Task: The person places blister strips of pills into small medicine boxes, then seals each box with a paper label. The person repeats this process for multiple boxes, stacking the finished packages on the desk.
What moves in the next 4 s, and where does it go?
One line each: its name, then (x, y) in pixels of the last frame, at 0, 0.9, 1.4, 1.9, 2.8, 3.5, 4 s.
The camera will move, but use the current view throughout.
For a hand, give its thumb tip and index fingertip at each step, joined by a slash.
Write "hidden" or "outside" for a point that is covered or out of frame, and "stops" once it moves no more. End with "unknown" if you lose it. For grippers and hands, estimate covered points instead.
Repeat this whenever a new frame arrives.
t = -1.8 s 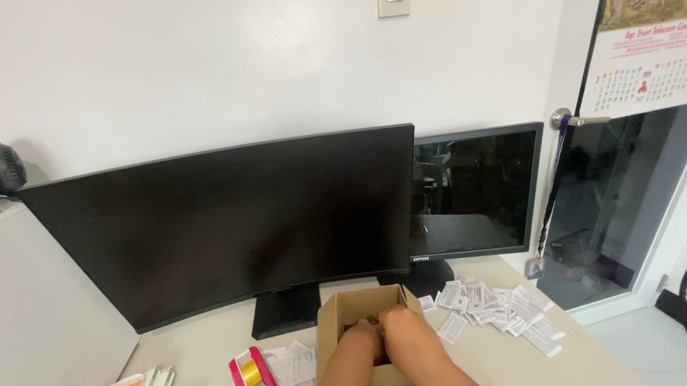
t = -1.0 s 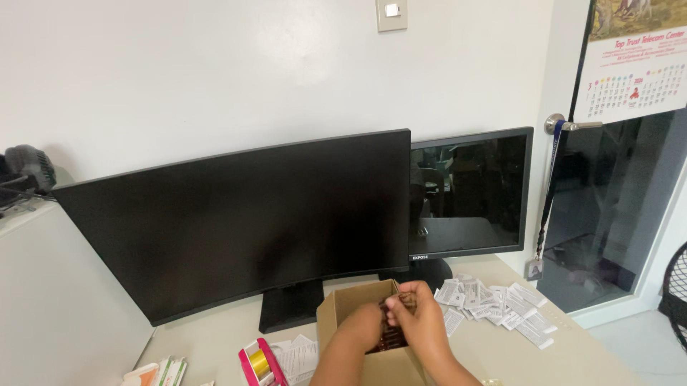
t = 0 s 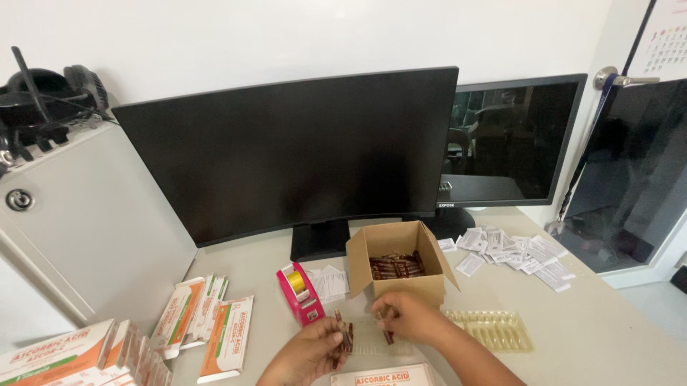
bunch of amber glass ampoules: (343, 341) (345, 352) (350, 349) (356, 344) (354, 340) stops
left hand: (339, 336)/(345, 335) (347, 337)/(345, 337) (351, 334)/(350, 332) (353, 334)/(356, 318) (347, 329)/(347, 302) stops
right hand: (379, 326)/(375, 312) (386, 318)/(382, 298) (363, 336)/(361, 313) (367, 344)/(367, 334) (382, 313)/(374, 306) (368, 345)/(378, 333) (374, 342)/(372, 329)

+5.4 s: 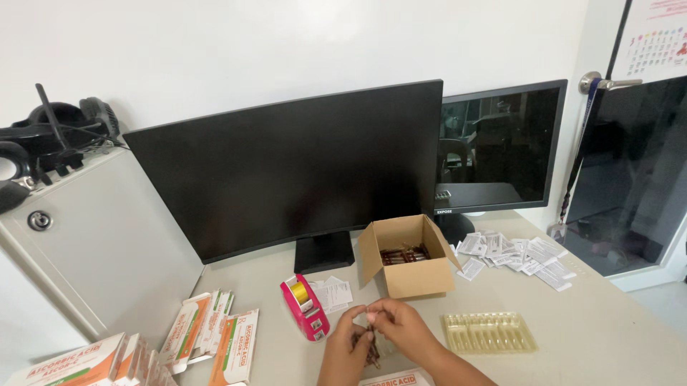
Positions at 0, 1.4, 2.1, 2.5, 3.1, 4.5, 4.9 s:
left hand: (370, 336)/(364, 308) (369, 328)/(367, 324) (380, 361)/(379, 338) (379, 363)/(376, 337) (388, 341)/(383, 337) (406, 283)/(406, 286) (409, 278)/(410, 281)
right hand: (371, 317)/(367, 316) (382, 308)/(382, 310) (382, 331)/(379, 326) (386, 337)/(383, 336) (404, 260)/(412, 257) (403, 251)/(400, 258) (407, 247)/(401, 254)

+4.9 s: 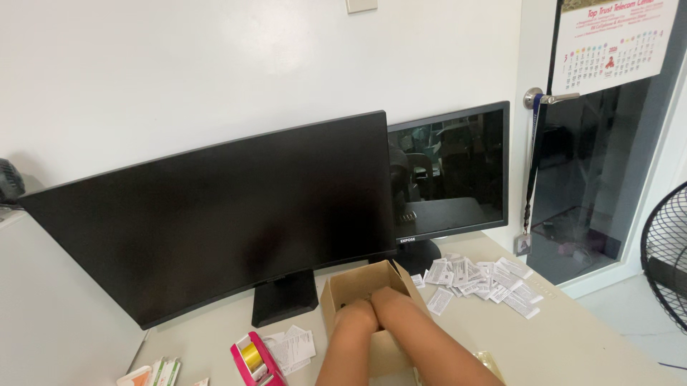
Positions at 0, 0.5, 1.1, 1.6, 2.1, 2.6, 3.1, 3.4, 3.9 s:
small bunch of amber glass ampoules: hidden hidden (307, 337) (303, 373) (301, 377) outside outside outside outside
amber glass ampoule: hidden hidden (371, 372) (373, 369) (352, 362) (338, 377) (342, 384) (353, 385) (356, 384)
left hand: (370, 311)/(372, 313) (367, 286)/(372, 288) (299, 332)/(307, 323) (298, 360)/(305, 357) (291, 362)/(302, 364) outside outside outside outside
right hand: (361, 283)/(357, 290) (377, 275)/(368, 277) (357, 351)/(347, 349) (353, 342)/(347, 348) (339, 375)/(341, 358) (326, 380)/(334, 371) (340, 374)/(345, 365) (353, 368)/(353, 362) (353, 363)/(347, 351)

